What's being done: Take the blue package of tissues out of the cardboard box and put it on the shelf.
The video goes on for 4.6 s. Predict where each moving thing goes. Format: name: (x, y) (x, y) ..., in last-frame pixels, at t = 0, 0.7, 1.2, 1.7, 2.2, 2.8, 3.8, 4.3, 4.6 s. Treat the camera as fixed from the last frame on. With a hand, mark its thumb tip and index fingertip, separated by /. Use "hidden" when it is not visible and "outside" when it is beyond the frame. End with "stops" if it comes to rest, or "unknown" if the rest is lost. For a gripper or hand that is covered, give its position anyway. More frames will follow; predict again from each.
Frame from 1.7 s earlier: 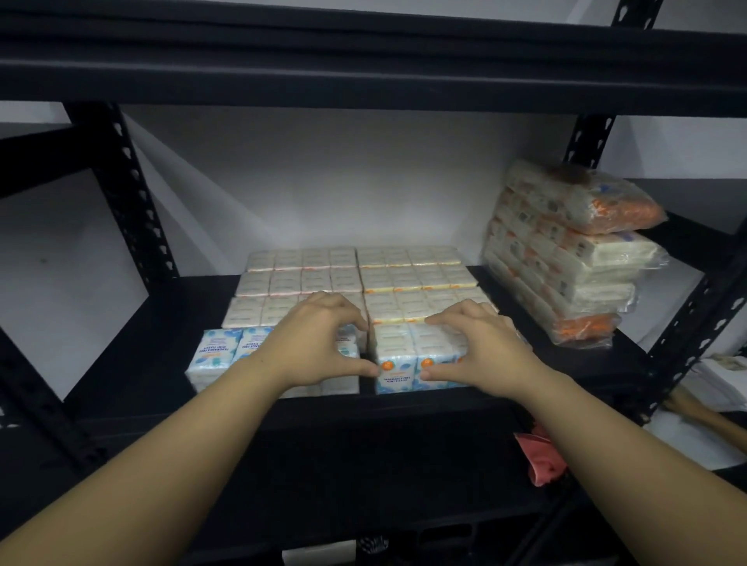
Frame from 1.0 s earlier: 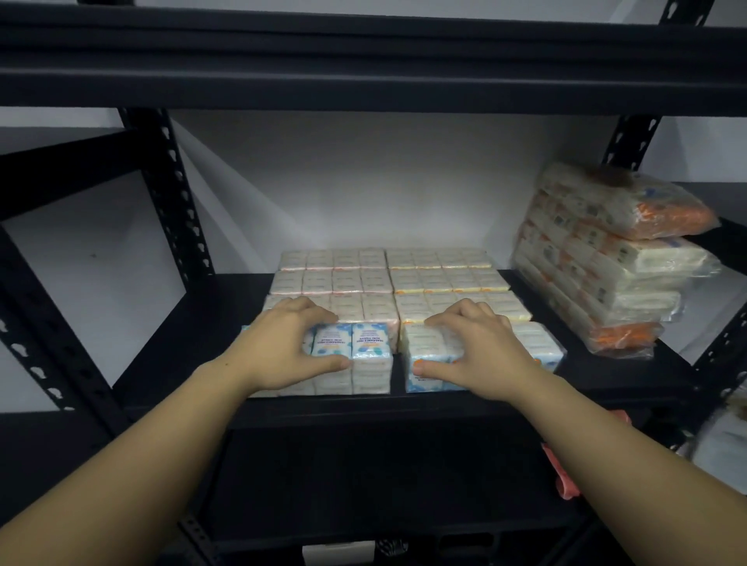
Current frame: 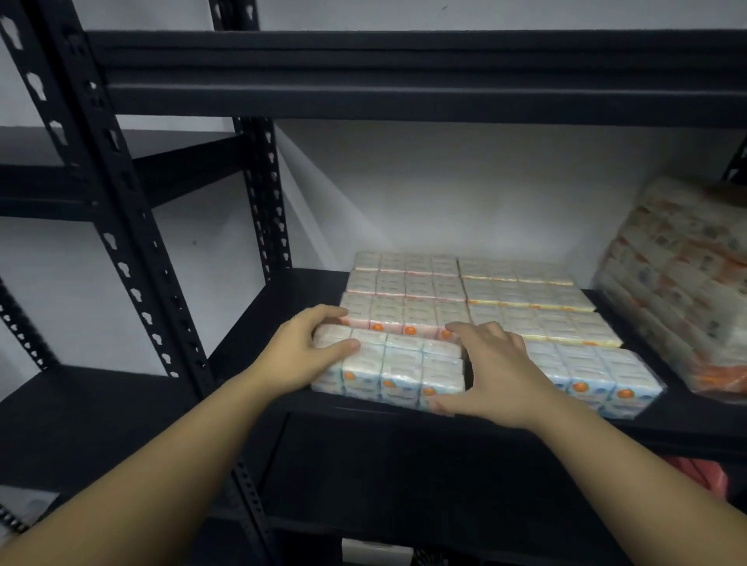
blue tissue multipack: (389, 369) (403, 364) (406, 363) (401, 353) (401, 343) (401, 346) (448, 349) stops
blue tissue multipack: (574, 378) (574, 378) (570, 376) (561, 371) (551, 358) (553, 360) (601, 364) stops
pink tissue multipack: (404, 316) (404, 316) (404, 316) (404, 316) (404, 316) (405, 299) (453, 303) (445, 304) (442, 307)
yellow tissue multipack: (544, 326) (544, 326) (544, 326) (544, 326) (544, 326) (533, 309) (582, 314) stops
left hand: (357, 345)/(347, 315) (383, 373)/(356, 327) (432, 383)/(403, 311) (442, 382)/(429, 303) (442, 370)/(428, 296) (393, 349)/(374, 281) (445, 356)/(416, 283) (424, 299)/(390, 260) (427, 287)/(401, 270)
right hand: (429, 398)/(440, 327) (454, 384)/(469, 343) (489, 397)/(504, 324) (503, 391)/(513, 307) (497, 377)/(508, 301) (439, 352)/(463, 299) (495, 351)/(506, 302) (474, 294)/(496, 272) (465, 290)/(486, 271)

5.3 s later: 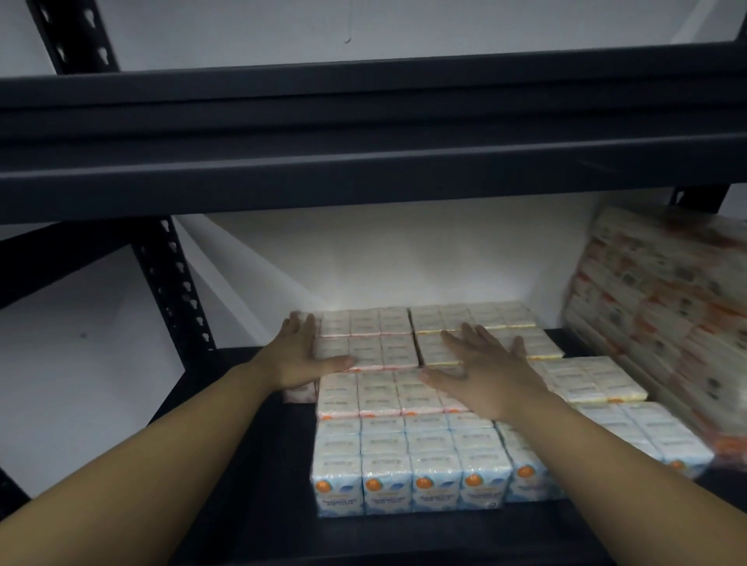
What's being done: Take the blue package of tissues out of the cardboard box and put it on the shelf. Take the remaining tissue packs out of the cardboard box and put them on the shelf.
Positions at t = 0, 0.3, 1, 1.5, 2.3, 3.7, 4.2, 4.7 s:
blue tissue multipack: (410, 464) (410, 464) (410, 464) (410, 464) (410, 464) (400, 452) (411, 473) (411, 473)
pink tissue multipack: (353, 352) (360, 353) (395, 349) stops
yellow tissue multipack: (490, 345) (493, 346) (527, 344) stops
pink tissue multipack: (350, 322) (356, 322) (388, 319) stops
yellow tissue multipack: (473, 316) (476, 317) (505, 315) (504, 315) (505, 315) stops
left hand: (356, 364)/(339, 329) (367, 364)/(346, 332) (403, 359)/(374, 323) (404, 361)/(361, 318) (404, 360)/(360, 318) (463, 481)/(445, 376) outside/(450, 451) outside
right hand: (423, 369)/(443, 328) (423, 370)/(446, 327) (423, 372)/(455, 326) (461, 383)/(484, 329) (461, 380)/(485, 328) (523, 482)/(518, 369) outside/(536, 448) outside

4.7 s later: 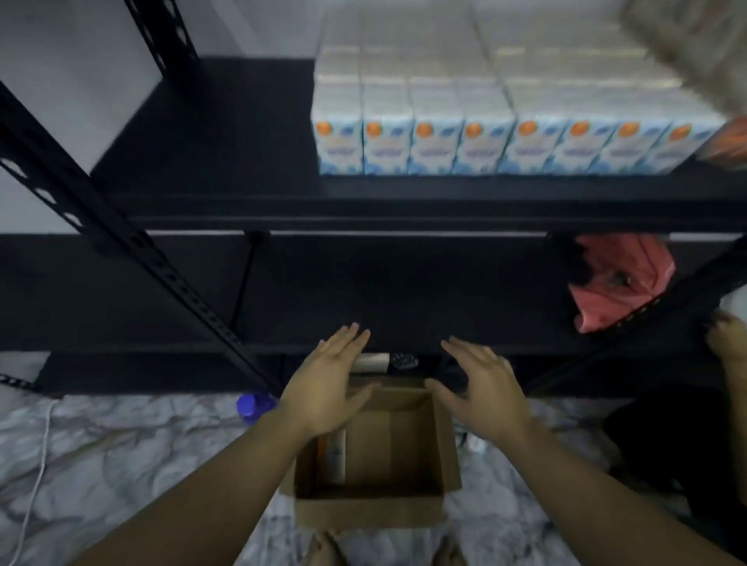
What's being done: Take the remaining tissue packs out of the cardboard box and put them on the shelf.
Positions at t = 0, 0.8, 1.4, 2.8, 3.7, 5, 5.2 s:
flat orange and white tissue pack: (331, 457) (338, 443) (350, 442) (352, 427) (235, 173) (235, 91) (243, 68)
left hand: (379, 380)/(366, 325) (354, 457)/(337, 440) (363, 457)/(341, 439) (354, 473)/(328, 410) (248, 248)/(190, 122) (281, 92)/(271, 61) (285, 67)/(274, 41)
right hand: (428, 378)/(442, 340) (420, 437)/(443, 411) (413, 441)/(438, 409) (433, 437)/(453, 395) (355, 122)/(365, 99) (354, 115)/(375, 96) (353, 117)/(375, 98)

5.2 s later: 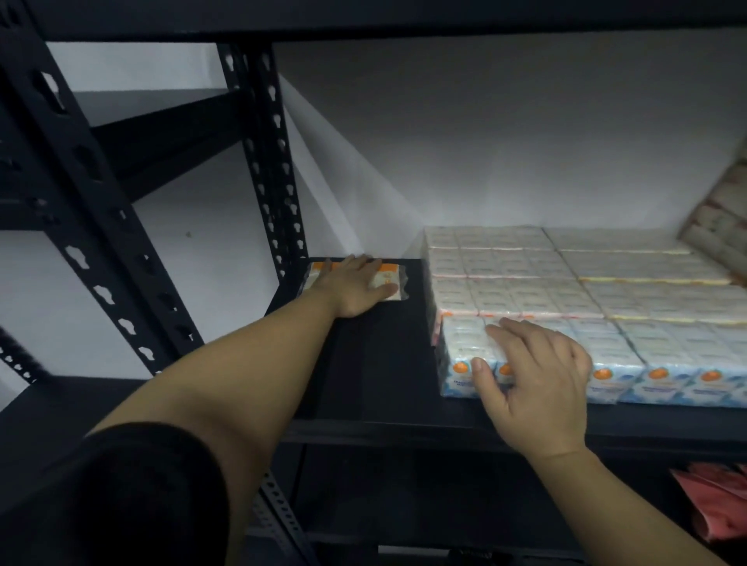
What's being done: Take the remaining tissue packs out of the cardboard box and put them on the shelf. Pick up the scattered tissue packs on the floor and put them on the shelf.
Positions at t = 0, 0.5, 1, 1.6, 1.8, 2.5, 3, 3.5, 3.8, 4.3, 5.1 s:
left hand: (394, 284)/(379, 256) (382, 282)/(362, 267) (394, 292)/(375, 269) (395, 337)/(365, 295) (445, 378)/(401, 318) outside outside outside outside outside outside
right hand: (482, 357)/(494, 333) (482, 359)/(492, 333) (482, 357)/(492, 331) (479, 357)/(492, 327) (504, 370)/(518, 316) outside outside outside outside outside outside

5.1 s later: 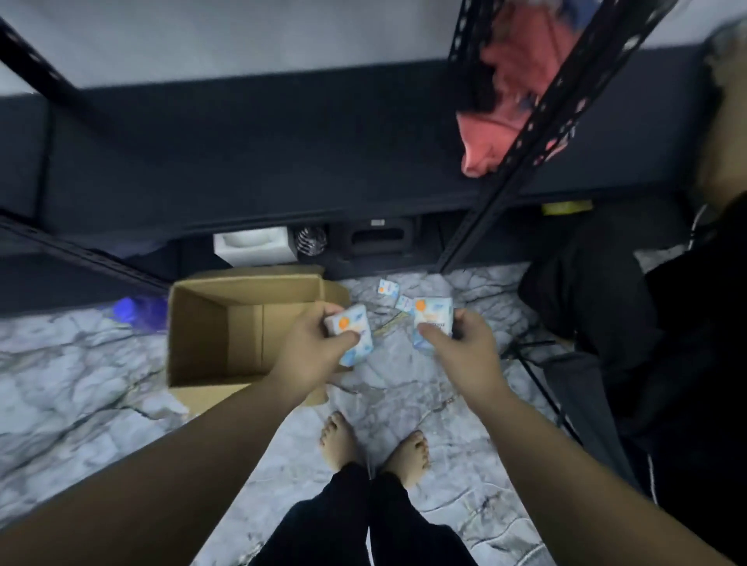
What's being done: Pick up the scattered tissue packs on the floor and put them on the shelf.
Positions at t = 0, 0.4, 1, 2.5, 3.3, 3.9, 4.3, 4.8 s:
small blue pocket tissue pack: (350, 334) (228, 284) outside outside outside outside outside outside
small blue pocket tissue pack: (433, 321) (356, 267) outside outside outside outside outside outside
left hand: (359, 337)/(345, 323) (251, 288)/(227, 267) outside outside outside outside outside outside
right hand: (418, 323)/(434, 325) (340, 275)/(356, 270) outside outside outside outside outside outside

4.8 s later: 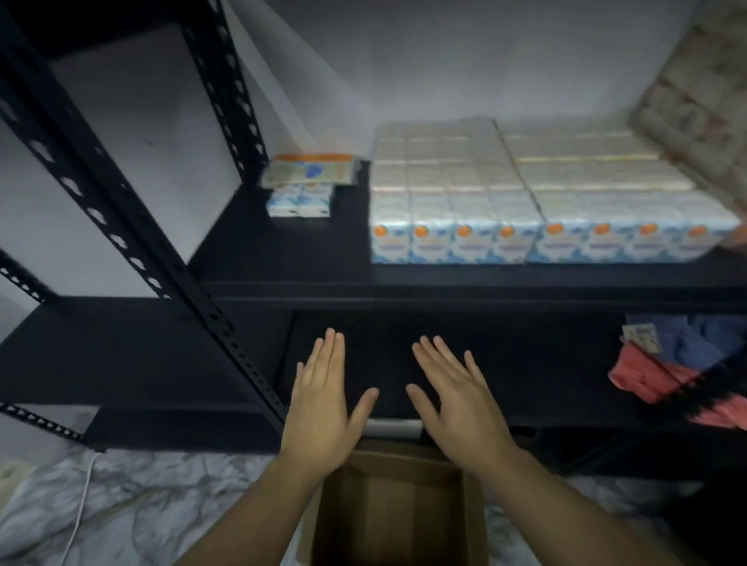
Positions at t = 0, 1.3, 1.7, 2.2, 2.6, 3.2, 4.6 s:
small blue pocket tissue pack: (507, 484) (507, 484) (508, 485) (525, 506) (544, 523) (539, 529) (270, 266)
small blue pocket tissue pack: (531, 509) (531, 509) (527, 508) (561, 530) (602, 542) (612, 510) (333, 267)
left hand: (375, 385)/(337, 331) (517, 503)/(509, 485) (503, 491)/(503, 474) (523, 521)/(517, 501) (549, 549)/(541, 516) (559, 564)/(522, 515) (272, 287)/(261, 242)
right hand: (411, 382)/(417, 340) (541, 524)/(553, 510) (526, 524)/(532, 504) (555, 543)/(568, 532) (597, 560)/(614, 536) (616, 542)/(621, 495) (330, 290)/(350, 256)

